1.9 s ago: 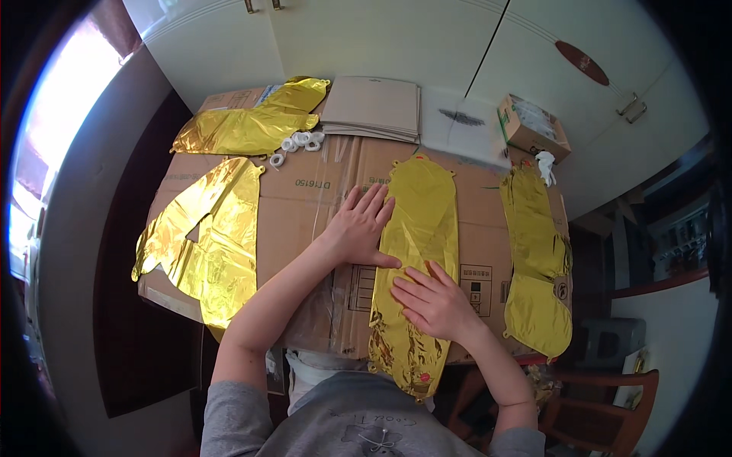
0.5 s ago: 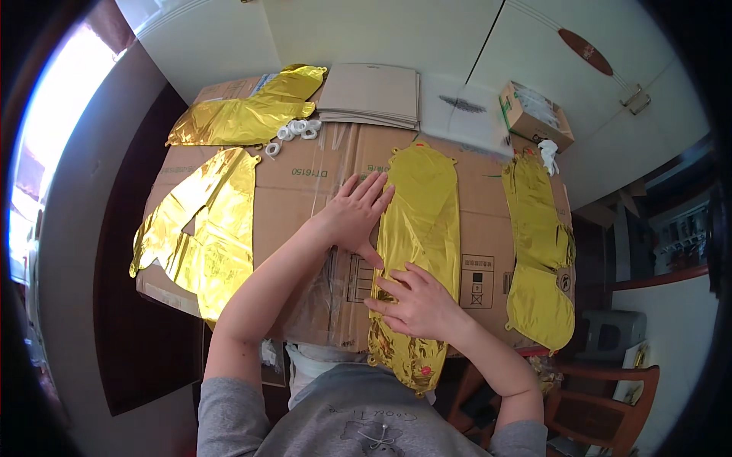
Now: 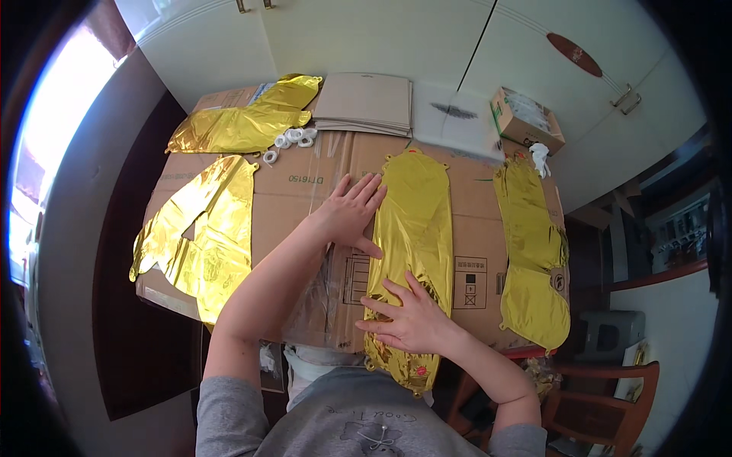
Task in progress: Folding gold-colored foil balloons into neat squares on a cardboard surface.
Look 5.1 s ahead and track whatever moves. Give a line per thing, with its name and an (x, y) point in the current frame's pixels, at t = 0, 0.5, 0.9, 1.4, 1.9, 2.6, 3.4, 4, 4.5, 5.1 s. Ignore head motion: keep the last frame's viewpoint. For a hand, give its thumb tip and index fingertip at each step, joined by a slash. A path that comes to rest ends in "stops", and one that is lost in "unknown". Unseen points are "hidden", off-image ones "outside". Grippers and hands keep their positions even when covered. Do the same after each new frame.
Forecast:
gold foil balloon: (411, 265) (412, 264) (413, 265) (415, 261) (420, 245) (425, 246) (426, 246) (438, 300) stops
gray cardboard sheet with hang hole: (364, 99) (364, 99) (364, 99) (364, 99) (364, 99) (369, 92) (362, 93) (419, 196) (335, 104) (302, 126)
left hand: (376, 258)/(381, 184) (377, 250)/(387, 221) (383, 257)/(382, 223) (375, 159)/(367, 145) (386, 123)/(382, 121) (381, 112)/(384, 105) (390, 100)/(407, 92) (421, 243)/(493, 263) (273, 141)/(278, 133) (265, 174)/(267, 171)
right hand: (377, 339)/(358, 325) (378, 338)/(361, 323) (376, 339)/(359, 325) (382, 330)/(361, 305) (423, 232)/(415, 218) (413, 237)/(408, 220) (416, 234)/(410, 217) (474, 188)/(454, 176) (455, 152)/(447, 136) (440, 177)/(439, 163)

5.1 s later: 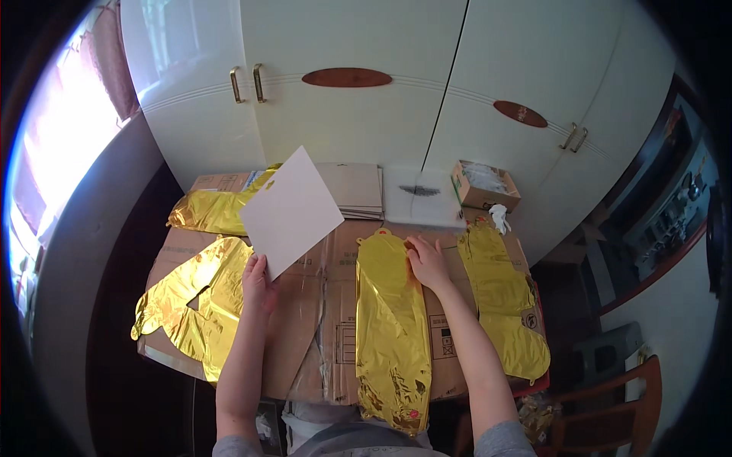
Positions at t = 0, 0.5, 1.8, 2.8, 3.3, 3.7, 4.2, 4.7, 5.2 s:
gold foil balloon: (392, 326) (392, 326) (392, 326) (392, 326) (392, 326) (392, 326) (406, 347) (407, 349) (409, 353)
gray cardboard sheet with hang hole: (291, 213) (324, 229) (388, 305) stops
left hand: (260, 255)/(263, 252) (285, 264)/(285, 257) (352, 334)/(350, 296) (362, 351)/(376, 334) (361, 349)/(378, 335) stops
right hand: (410, 250)/(409, 238) (421, 243)/(420, 231) (427, 322)/(424, 306) (421, 338)/(409, 329) (422, 357)/(432, 327) (422, 357)/(426, 330) (434, 386)/(418, 361) (421, 391)/(412, 372) (423, 361)/(417, 354)

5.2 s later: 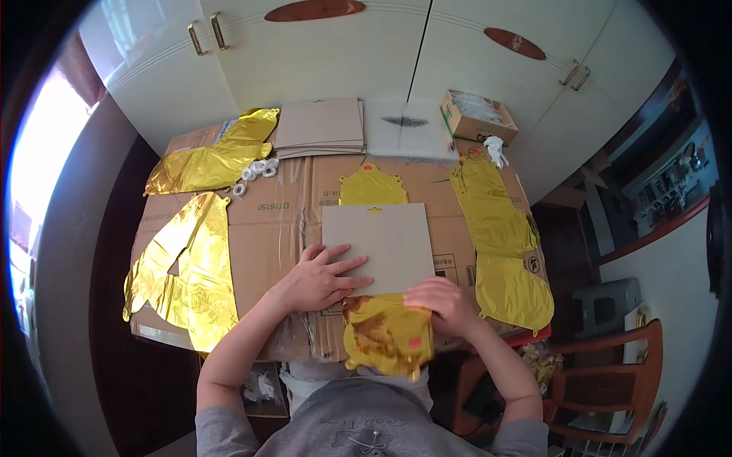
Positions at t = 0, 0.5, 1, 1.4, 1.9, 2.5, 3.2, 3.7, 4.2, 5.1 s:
gold foil balloon: (385, 311) (376, 244) (380, 239) (378, 238) (379, 237) (378, 236) (376, 234) (377, 232) (377, 232) (374, 246)
gray cardboard sheet with hang hole: (377, 249) (334, 226) (333, 229) (332, 231) (334, 229) (331, 233) (331, 233) (331, 233) (331, 233) (332, 249)
left hand: (349, 292)/(369, 281) (349, 299)/(351, 284) (356, 286)/(345, 280) (350, 284)/(343, 280) (345, 279)/(338, 271) (358, 284)/(361, 256) (404, 329)/(411, 282) unknown
right hand: (417, 309)/(410, 301) (411, 257)/(417, 258) (409, 278)/(411, 258) (408, 272)/(419, 264) (404, 269)/(415, 226) (399, 257)/(411, 194) (400, 256)/(409, 196) (409, 269)/(406, 200) (408, 260)/(410, 195) (418, 214)/(421, 210)

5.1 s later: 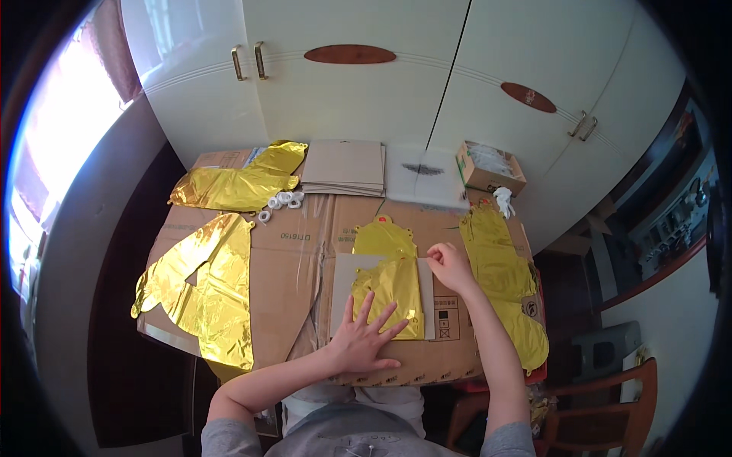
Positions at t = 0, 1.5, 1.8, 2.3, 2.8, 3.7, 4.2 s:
gold foil balloon: (387, 283) (402, 303) (401, 302) (401, 297) (394, 294) (386, 297) (384, 300)
gray cardboard sheet with hang hole: (347, 282) (491, 274) (479, 276) (467, 268) stops
left hand: (398, 363)/(407, 320) (398, 368)/(408, 335) (394, 372)/(398, 337) (395, 378)/(391, 334) (397, 385)/(391, 335) stops
right hand: (428, 258)/(431, 255) (534, 275)/(532, 269) (520, 279)/(527, 267) (407, 351)/(406, 322) (394, 328)/(403, 295) (405, 353)/(435, 304) (426, 307)/(446, 267)

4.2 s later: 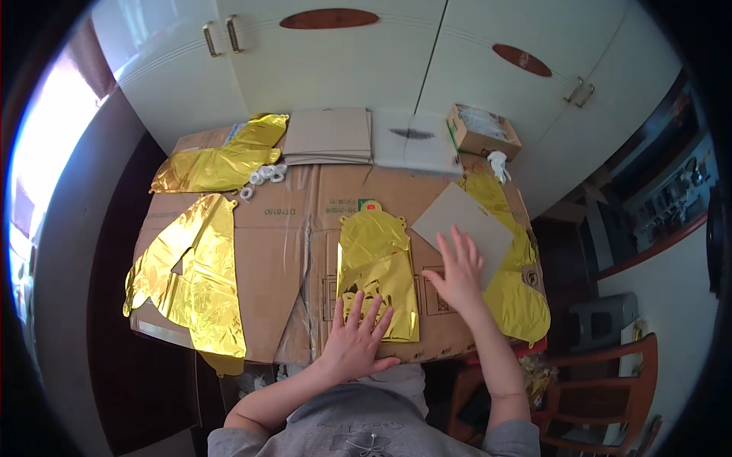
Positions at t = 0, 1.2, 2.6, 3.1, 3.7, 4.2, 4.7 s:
gold foil balloon: (376, 274) (376, 254) (376, 254) (376, 237) (370, 235) (367, 244) (366, 296)
gray cardboard sheet with hang hole: (462, 230) (379, 342) (373, 311) (378, 308) (377, 308) (376, 308) (387, 328)
left hand: (397, 360)/(389, 309) (336, 337)/(335, 305) (344, 305)/(339, 274) (387, 345)/(388, 303) unknown
right hand: (423, 278)/(442, 235) (382, 398)/(376, 382) (395, 310)/(400, 277) (399, 263)/(410, 236) (396, 258)/(398, 239) (396, 258)/(397, 250) (404, 273)/(393, 266)

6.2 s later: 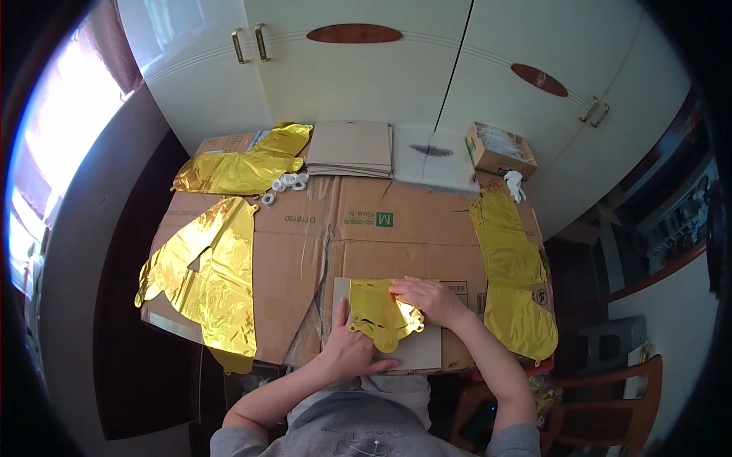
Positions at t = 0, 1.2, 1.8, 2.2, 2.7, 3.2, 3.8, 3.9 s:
gray cardboard sheet with hang hole: (406, 345) (403, 347) (403, 347) (403, 347) (403, 347) (403, 347) (388, 346) (389, 346)
left hand: (394, 363)/(393, 321) (358, 309)/(356, 279) (394, 327)/(386, 284) (391, 326)/(385, 285) (379, 322)/(361, 276) (393, 311)/(409, 282) (393, 321)/(416, 305) (392, 323)/(414, 308)
right hand: (407, 301)/(397, 292) (413, 316)/(403, 308) (410, 326)/(402, 309) (389, 304)/(393, 278) (398, 312)/(413, 281) (399, 319)/(412, 291) (401, 371)/(399, 360) (401, 372)/(399, 360)

